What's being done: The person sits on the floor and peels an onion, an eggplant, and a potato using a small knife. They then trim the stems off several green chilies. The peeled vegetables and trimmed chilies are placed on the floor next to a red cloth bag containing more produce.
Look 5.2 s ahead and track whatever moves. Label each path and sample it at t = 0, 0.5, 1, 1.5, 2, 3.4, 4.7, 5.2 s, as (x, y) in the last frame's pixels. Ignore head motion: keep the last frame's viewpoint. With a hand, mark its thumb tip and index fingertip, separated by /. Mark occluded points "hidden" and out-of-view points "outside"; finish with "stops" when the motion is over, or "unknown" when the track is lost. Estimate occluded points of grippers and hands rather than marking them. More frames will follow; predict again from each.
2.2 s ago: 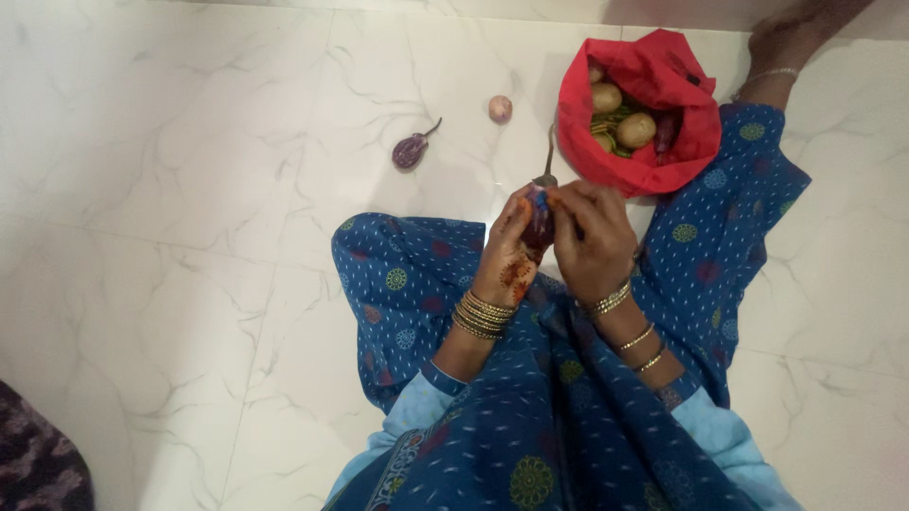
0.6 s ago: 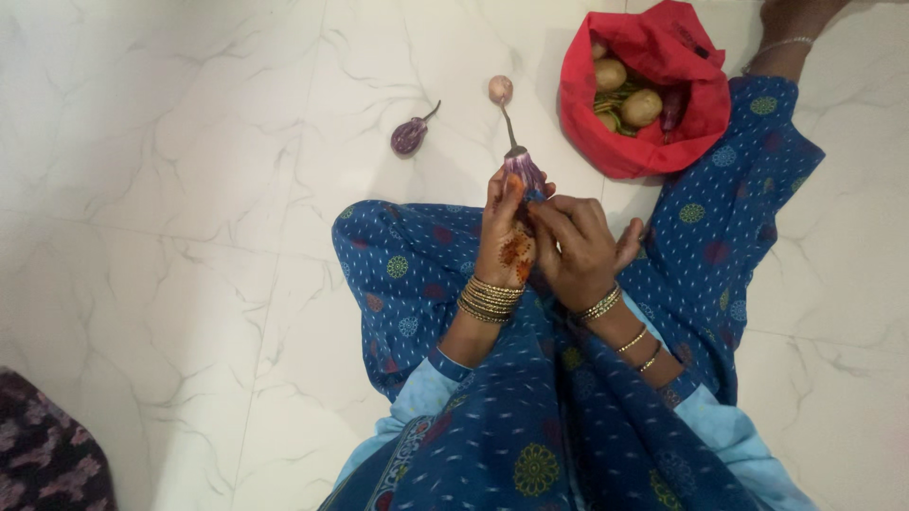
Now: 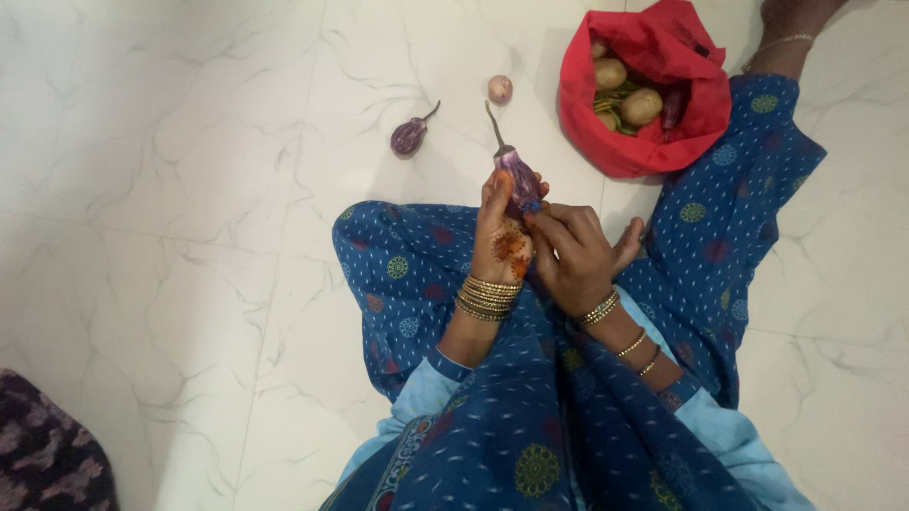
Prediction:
small purple eggplant with long stem: (518, 182) (529, 193) (538, 209) (529, 194) (517, 183) (533, 190) (518, 189) (441, 192)
small blue peeling knife: (533, 209) (544, 191) (544, 189) (536, 200) (532, 202) (541, 194) (537, 202) (487, 208)
left hand: (500, 181)/(512, 169) (514, 187)/(531, 169) (529, 203)/(541, 183) (507, 189)/(533, 177) (491, 181)/(514, 162) (504, 183)/(539, 172) (489, 178)/(523, 169) (440, 186)/(436, 179)
right hand: (539, 229)/(532, 217) (550, 203)/(548, 189) (560, 195)/(557, 182) (553, 208)/(548, 193) (539, 219)/(537, 203) (559, 201)/(557, 187) (547, 212)/(547, 202) (478, 211)/(476, 200)

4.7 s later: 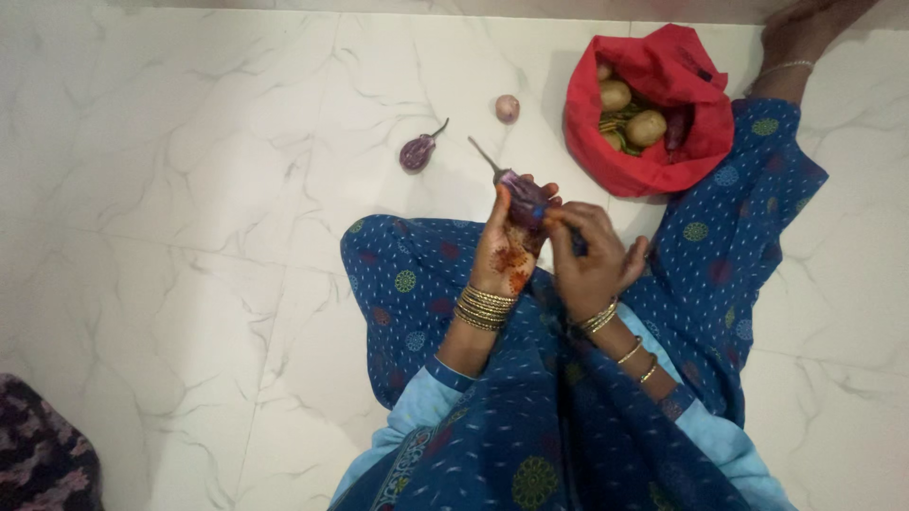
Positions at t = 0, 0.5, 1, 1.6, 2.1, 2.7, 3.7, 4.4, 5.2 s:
small purple eggplant with long stem: (524, 200) (447, 202) (374, 153) (379, 138) (380, 148) stops
small blue peeling knife: (543, 213) (492, 218) (434, 190) (436, 199) (487, 227) (599, 175) (659, 123) (537, 217) (535, 223)
light brown potato: (612, 142) (612, 142) (612, 142) (612, 142) (612, 142) (612, 142) (594, 144) (522, 215) (528, 219)
left hand: (497, 189)/(529, 181) (447, 196)/(443, 190) (390, 148)/(366, 148) (382, 134)/(355, 131) (490, 184)/(482, 176) (506, 179)/(499, 173) (593, 145)/(596, 128) (510, 224)/(523, 193) (524, 232)/(529, 192)
right hand: (552, 223)/(553, 213) (483, 222)/(482, 210) (431, 192)/(429, 184) (448, 213)/(434, 200) (490, 233)/(481, 219) (602, 177)/(600, 164) (649, 125)/(659, 110) (552, 231)/(546, 216) (553, 239)/(543, 226)

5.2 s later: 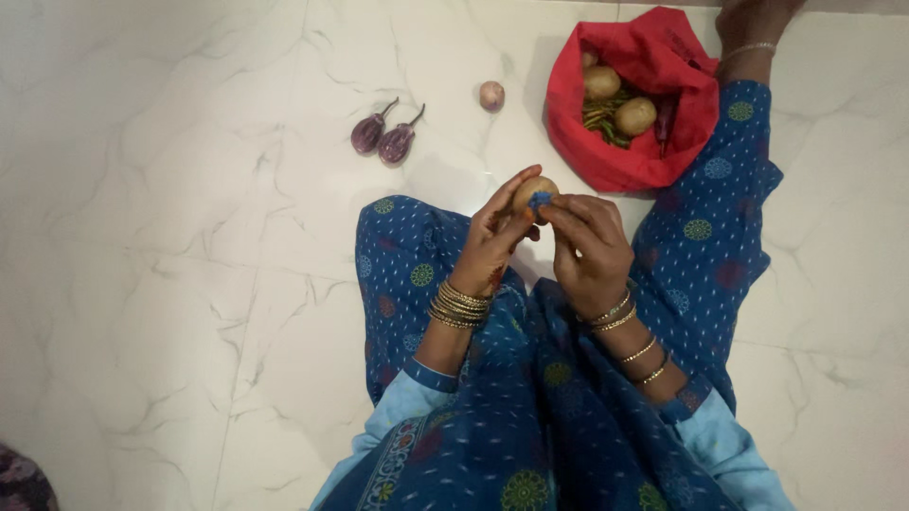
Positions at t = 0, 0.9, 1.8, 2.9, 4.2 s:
small blue peeling knife: (543, 200) (555, 187) (546, 194) (557, 194) (547, 201)
left hand: (531, 211)/(534, 169) (536, 197)/(543, 165) (525, 191)/(537, 166) (523, 201)/(533, 184) (528, 203)/(539, 183)

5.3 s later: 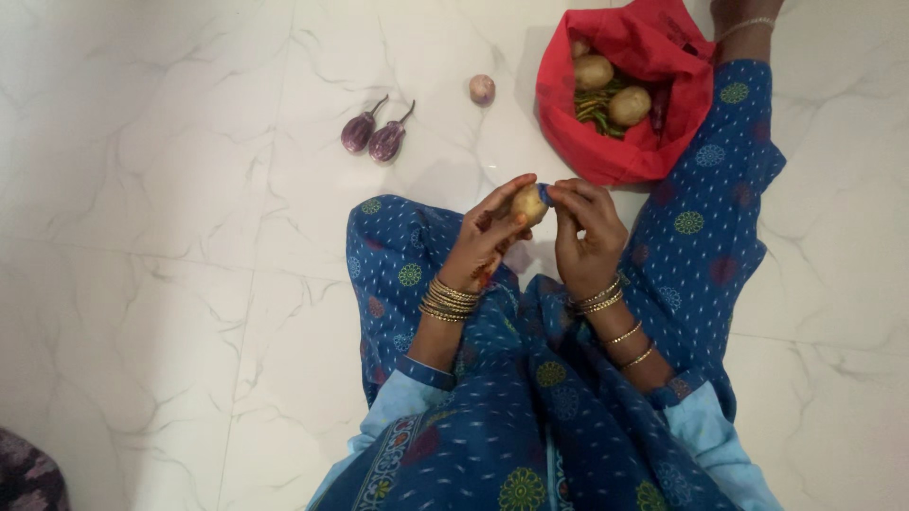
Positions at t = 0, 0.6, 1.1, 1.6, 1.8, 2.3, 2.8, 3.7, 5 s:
small blue peeling knife: (547, 194) (537, 194) (524, 203) (532, 196) (521, 204) (521, 204) (531, 198) (545, 195) (521, 205)
light brown potato: (528, 204) (518, 198) (515, 193) (521, 200) (511, 195) (507, 194) (517, 207) (527, 206) (509, 190)
left hand: (525, 214)/(531, 176) (502, 198)/(519, 178) (497, 195)/(514, 183) (498, 198)/(513, 176) (499, 199)/(503, 171) (492, 196)/(496, 178) (498, 207)/(510, 189) (524, 204)/(532, 186) (499, 197)/(503, 175)
right hand: (560, 200)/(553, 187) (546, 204)/(542, 190) (538, 220)/(524, 203) (546, 210)/(536, 193) (535, 220)/(524, 204) (534, 215)/(527, 202) (543, 205)/(537, 194) (554, 200)/(549, 189) (535, 224)/(523, 208)

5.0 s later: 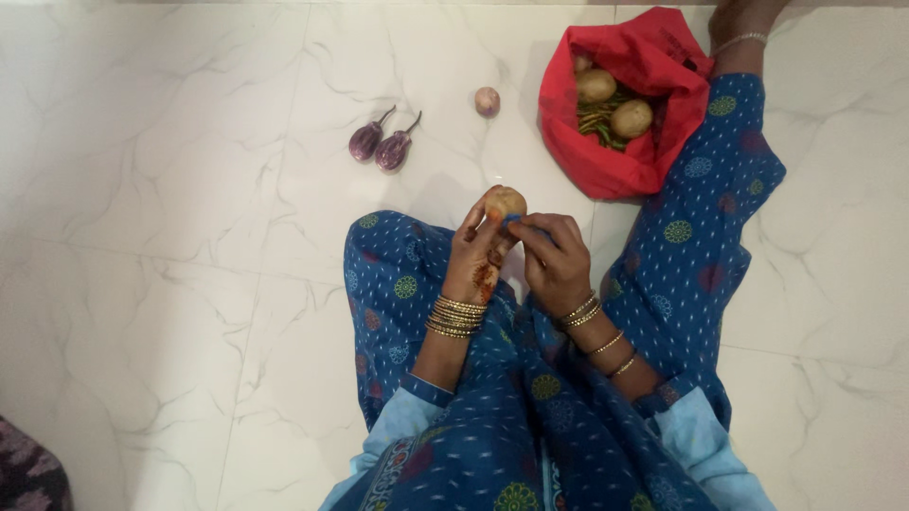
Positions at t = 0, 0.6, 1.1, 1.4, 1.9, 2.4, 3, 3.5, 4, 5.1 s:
small blue peeling knife: (514, 221) (518, 219) (523, 215) (533, 210) (532, 213) (527, 215) stops
light brown potato: (504, 206) (503, 204) (510, 209) (520, 220) (517, 215) (515, 211) (517, 215) (521, 222) (519, 217) (515, 207)
left hand: (495, 213)/(499, 191) (496, 211)/(500, 187) (507, 219)/(507, 194) (513, 223)/(520, 203) (505, 217)/(513, 204) (504, 216)/(508, 199) (522, 231)/(514, 199) (532, 242)/(522, 198) (507, 223)/(519, 206) (501, 209)/(512, 194)
right hand: (528, 240)/(516, 224) (532, 232)/(519, 219) (539, 227)/(526, 213) (544, 217)/(538, 204) (543, 221)/(538, 208) (539, 225)/(532, 214) (541, 227)/(533, 215) (545, 222)/(538, 211) (540, 223)/(532, 211) (540, 231)/(526, 217)

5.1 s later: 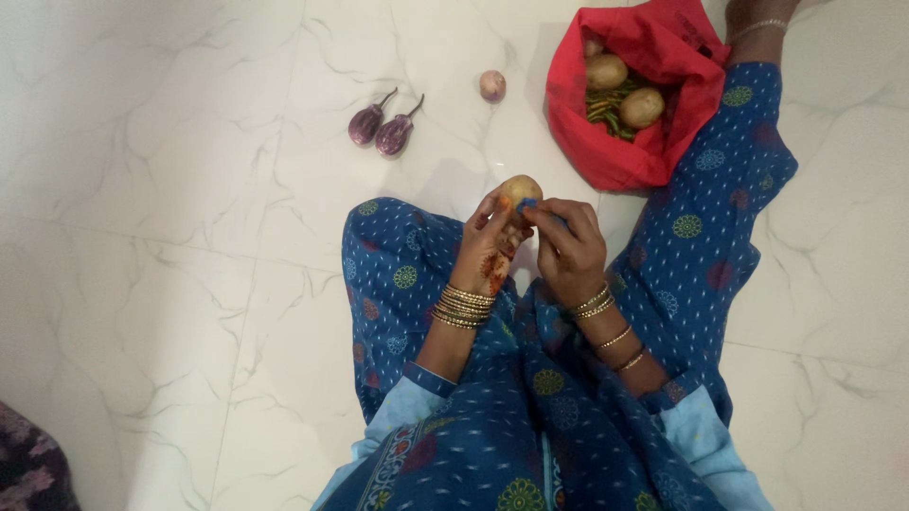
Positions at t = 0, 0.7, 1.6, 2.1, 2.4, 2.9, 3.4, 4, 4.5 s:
small blue peeling knife: (530, 206) (526, 214) (544, 201) (546, 198) (542, 203) (548, 198) (540, 203) (541, 204) (532, 211)
light brown potato: (520, 197) (523, 200) (530, 207) (532, 213) (529, 213) (534, 213) (527, 202) (526, 210) (518, 201)
left hand: (506, 200)/(517, 185) (512, 202)/(523, 188) (512, 203)/(528, 194) (515, 205)/(533, 190) (522, 213)/(536, 192) (522, 217)/(535, 194) (514, 205)/(528, 189) (516, 212)/(532, 195) (499, 199)/(517, 191)
right hand: (545, 223)/(531, 208) (545, 225)/(531, 208) (554, 207)/(549, 195) (556, 206)/(551, 192) (553, 211)/(548, 199) (558, 206)/(553, 193) (553, 215)/(542, 201) (554, 210)/(545, 198) (543, 214)/(538, 202)

